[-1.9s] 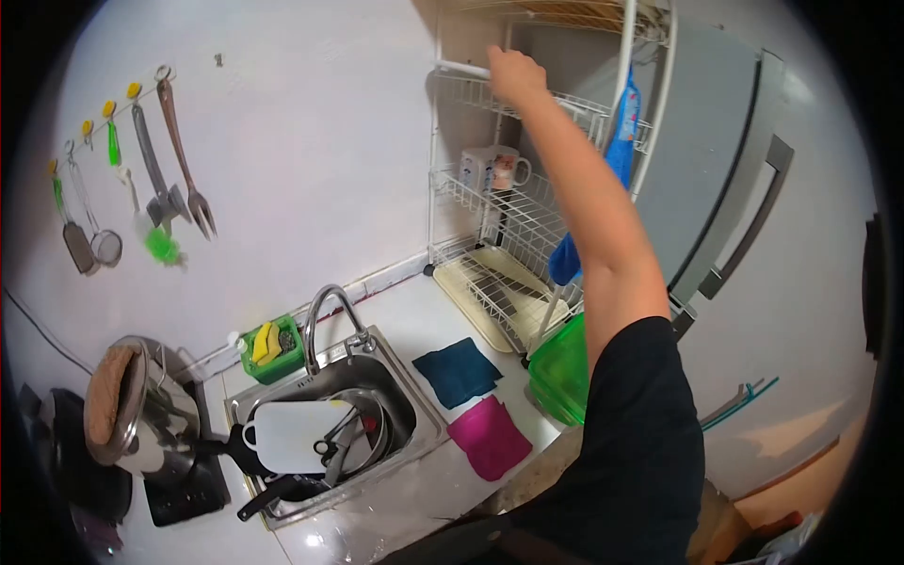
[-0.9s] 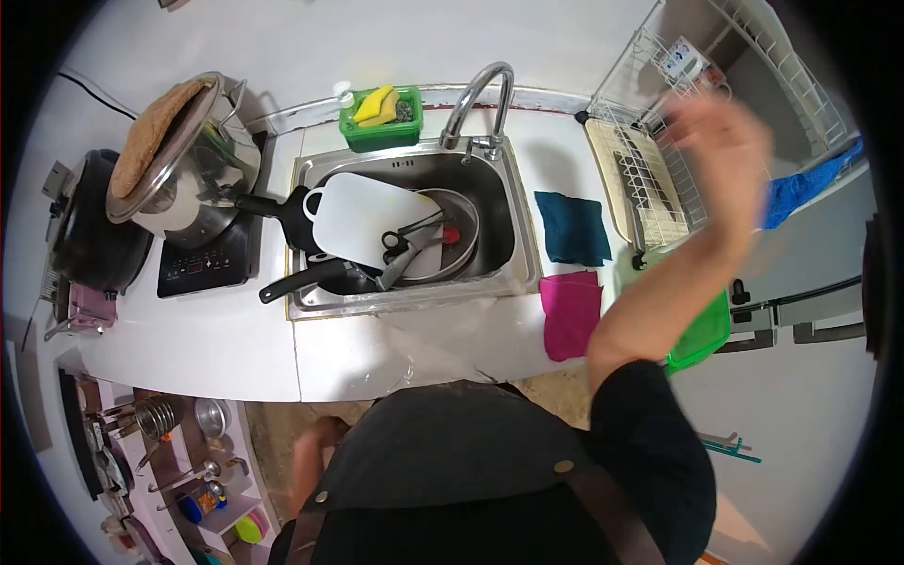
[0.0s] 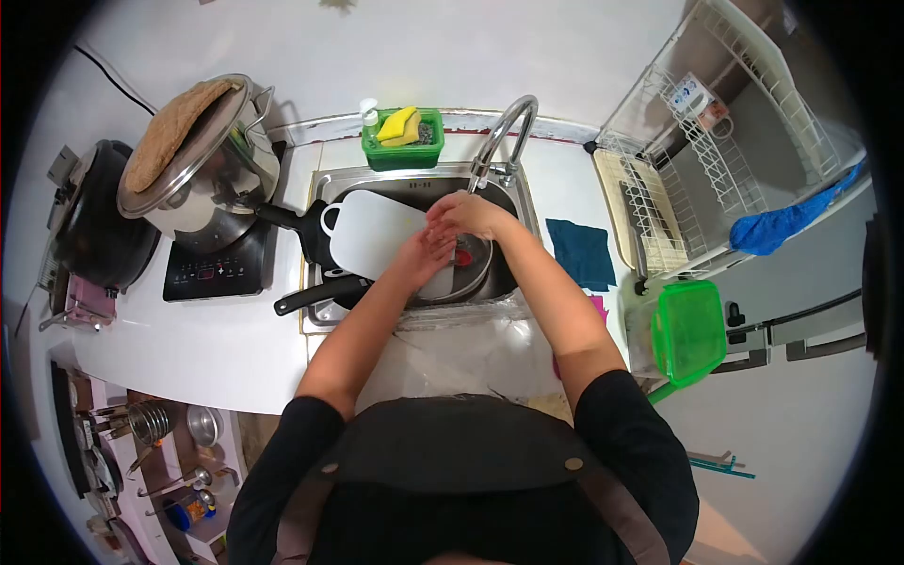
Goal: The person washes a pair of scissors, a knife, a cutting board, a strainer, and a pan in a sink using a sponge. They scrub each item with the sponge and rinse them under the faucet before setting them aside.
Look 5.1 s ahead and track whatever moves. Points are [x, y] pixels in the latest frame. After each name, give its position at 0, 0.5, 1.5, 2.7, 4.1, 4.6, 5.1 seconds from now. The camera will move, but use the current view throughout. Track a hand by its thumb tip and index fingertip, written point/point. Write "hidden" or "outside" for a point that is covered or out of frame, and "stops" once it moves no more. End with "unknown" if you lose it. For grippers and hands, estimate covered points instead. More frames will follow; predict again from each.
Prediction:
left hand: [424, 224]/[440, 228] [429, 223]/[432, 235] [365, 98]/[375, 91] [376, 103]/[371, 106] [378, 88]/[357, 93] [391, 243]/[387, 238] [368, 270]/[366, 263]
right hand: [440, 217]/[431, 219] [440, 217]/[429, 215] [458, 240]/[443, 233] [435, 245]/[427, 242] [448, 223]/[446, 223] [458, 157]/[459, 160] [397, 117]/[402, 108]

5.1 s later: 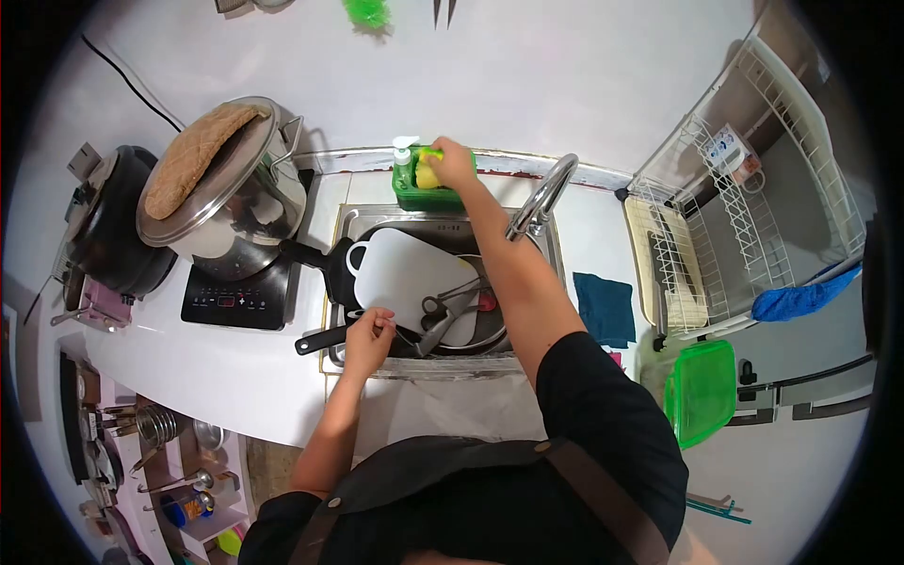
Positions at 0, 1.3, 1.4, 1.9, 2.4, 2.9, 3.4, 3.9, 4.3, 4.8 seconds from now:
yellow and green sponge: [431, 158] [512, 255] [501, 265] [511, 244] [501, 261] [462, 286] [442, 276] [438, 287] [473, 268] [454, 295]
steel kitchen knife: [442, 325] [442, 325] [442, 325] [442, 325] [454, 318] [460, 288] [439, 298] [438, 288] [428, 301] [435, 293]
left hand: [392, 318]/[391, 311] [424, 324]/[423, 316] [423, 326]/[422, 318] [427, 322]/[425, 315] [442, 330]/[431, 317] [450, 330]/[455, 331] [433, 331]/[428, 336] [433, 327]/[433, 334] [420, 338]/[421, 347] [428, 327]/[432, 335]
right hand: [430, 157]/[435, 148] [507, 225]/[507, 232] [488, 243]/[489, 247] [497, 224]/[509, 225] [510, 241]/[504, 242] [479, 269]/[445, 278] [442, 244]/[434, 252] [440, 270]/[427, 277] [493, 248]/[462, 250] [476, 268]/[461, 268]

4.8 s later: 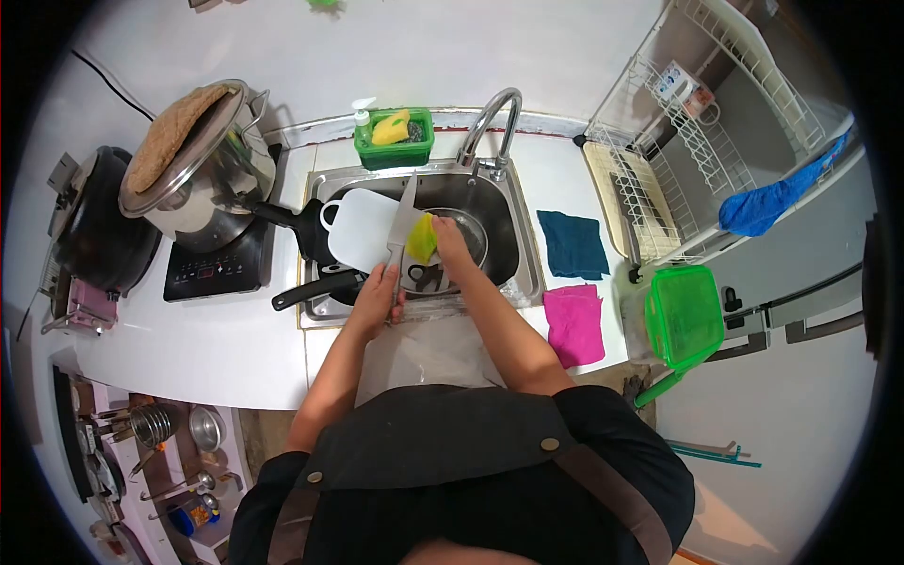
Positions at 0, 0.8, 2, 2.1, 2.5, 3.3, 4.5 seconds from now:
yellow and green sponge: [421, 237] [425, 216] [437, 216] [409, 259] [376, 288] [467, 285] [550, 197]
steel kitchen knife: [400, 230] [421, 236] [394, 228] [394, 222] [367, 239] [466, 231] [541, 170]
left hand: [396, 263]/[401, 274] [420, 275]/[419, 279] [395, 269]/[404, 272] [388, 258]/[404, 258] [382, 273]/[383, 269] [459, 261]/[470, 260] [420, 248]/[416, 236]
right hand: [439, 209]/[426, 212] [427, 198]/[417, 206] [445, 198]/[430, 208] [416, 232]/[408, 241] [465, 248]/[462, 243] [463, 254]/[464, 262] [549, 174]/[556, 174]

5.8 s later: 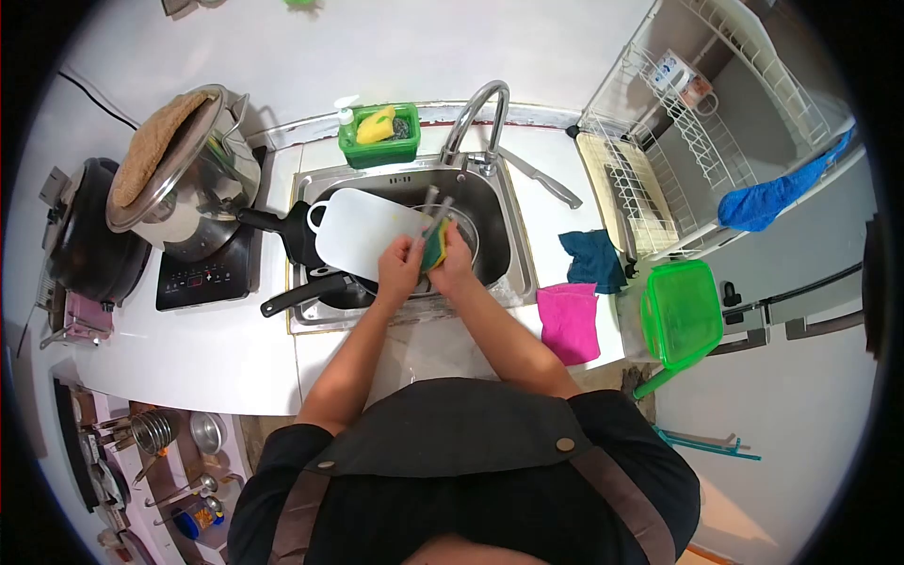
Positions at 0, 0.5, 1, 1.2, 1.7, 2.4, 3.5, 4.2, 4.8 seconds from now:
yellow and green sponge: [435, 244] [430, 242] [422, 224] [456, 193] [434, 216] [467, 227] [536, 182] [441, 193] [461, 194]
small metal tongs: [432, 219] [424, 217] [427, 219] [430, 232] [433, 246] [419, 222] [567, 199] stops
black-handled scissors: hidden hidden hidden hidden hidden hidden [429, 264] [437, 259] [412, 237]
left hand: [417, 235]/[415, 247] [421, 248]/[419, 257] [420, 246]/[418, 253] [417, 255]/[410, 263] [428, 256]/[421, 259] [421, 253]/[416, 252] [421, 274]/[410, 257] [442, 269]/[439, 261] [424, 246]/[428, 246]
right hand: [446, 221]/[426, 221] [431, 233]/[429, 218] [427, 212]/[418, 217] [461, 186]/[452, 192] [441, 201]/[435, 210] [466, 208]/[464, 216] [536, 187]/[544, 181] [449, 176]/[434, 184] [459, 189]/[449, 197]

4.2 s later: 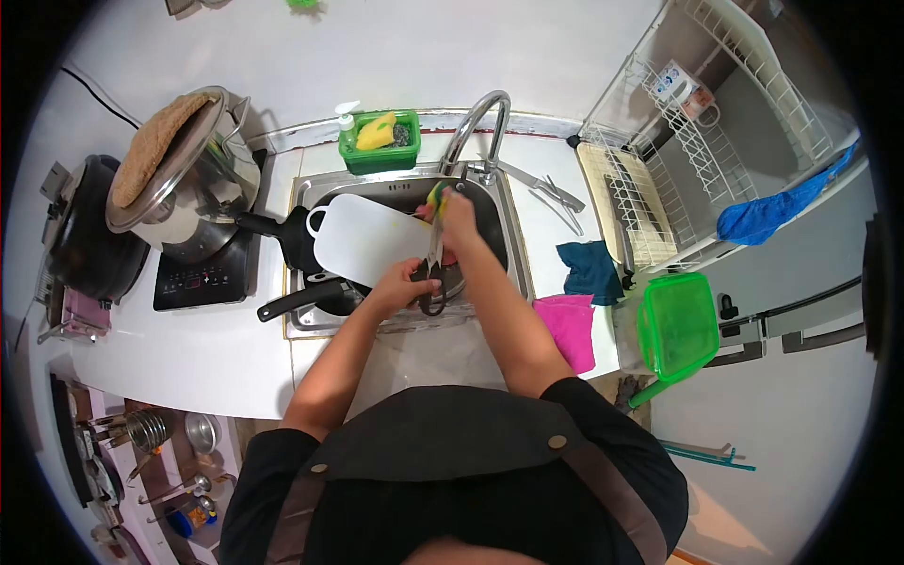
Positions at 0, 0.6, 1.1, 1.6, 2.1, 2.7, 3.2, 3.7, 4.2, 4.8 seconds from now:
yellow and green sponge: [439, 202] [460, 203] [539, 214] [532, 193] hidden hidden hidden hidden [391, 219] [408, 137]
black-handled scissors: [434, 268] [409, 246] [528, 215] [537, 219] [546, 223] stops
white cutting board: [367, 242] [367, 242] [378, 249] [382, 245] [396, 237] [407, 245] [394, 248] [387, 231] [401, 235] [395, 247]
left hand: [438, 279]/[436, 270] [422, 255]/[426, 254] [391, 237]/[376, 222] [318, 197]/[314, 196] [350, 262]/[356, 222] [349, 292]/[361, 241] [336, 300]/[341, 247] [343, 285]/[342, 232] [346, 277]/[342, 225] [349, 285]/[345, 235]
right hand: [448, 185]/[433, 192] [458, 199]/[448, 206] [527, 218]/[548, 211] [529, 201]/[536, 186] [378, 196]/[386, 193] [409, 174]/[413, 183] [434, 177]/[437, 178] [430, 192]/[429, 198] [391, 192]/[410, 201] [405, 147]/[411, 128]

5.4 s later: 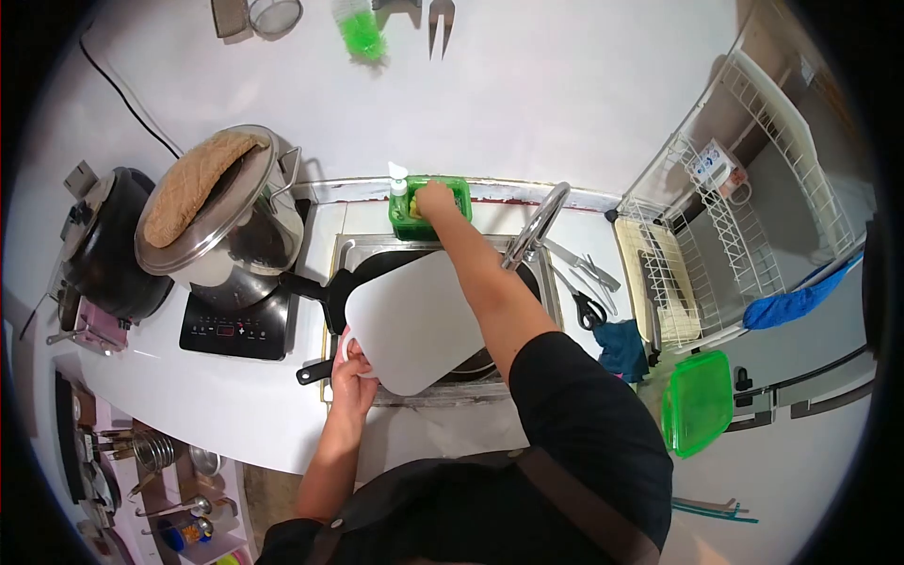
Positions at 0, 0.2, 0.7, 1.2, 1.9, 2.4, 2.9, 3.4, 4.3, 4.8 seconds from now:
yellow and green sponge: [435, 189] [427, 183] [414, 199] [428, 196] [456, 158] [515, 261] [473, 278] [435, 287] [418, 308] hidden
worn yellow sponge: [415, 206] [414, 206] [410, 206] [421, 208] [468, 166] [507, 283] [483, 301] [434, 310] hidden hidden
white cutting board: [417, 321] [414, 324] [421, 321] [423, 323] [433, 322] [422, 335] [435, 338] [434, 326] [451, 317] [424, 323]
left hand: [364, 368]/[360, 318] [365, 366]/[357, 316] [370, 363]/[365, 314] [372, 361]/[368, 312] [381, 359]/[380, 313] [371, 371]/[365, 320] [383, 370]/[380, 321] [382, 336]/[384, 313] [371, 315]/[389, 294] [344, 326]/[372, 306]
right hand: [421, 202]/[422, 198] [428, 183]/[427, 179] [412, 199]/[418, 195] [421, 205]/[431, 182] [473, 150]/[462, 143] [499, 267]/[497, 261] [478, 298]/[473, 276] [430, 290]/[435, 264] [415, 300]/[421, 298] [461, 275]/[462, 262]

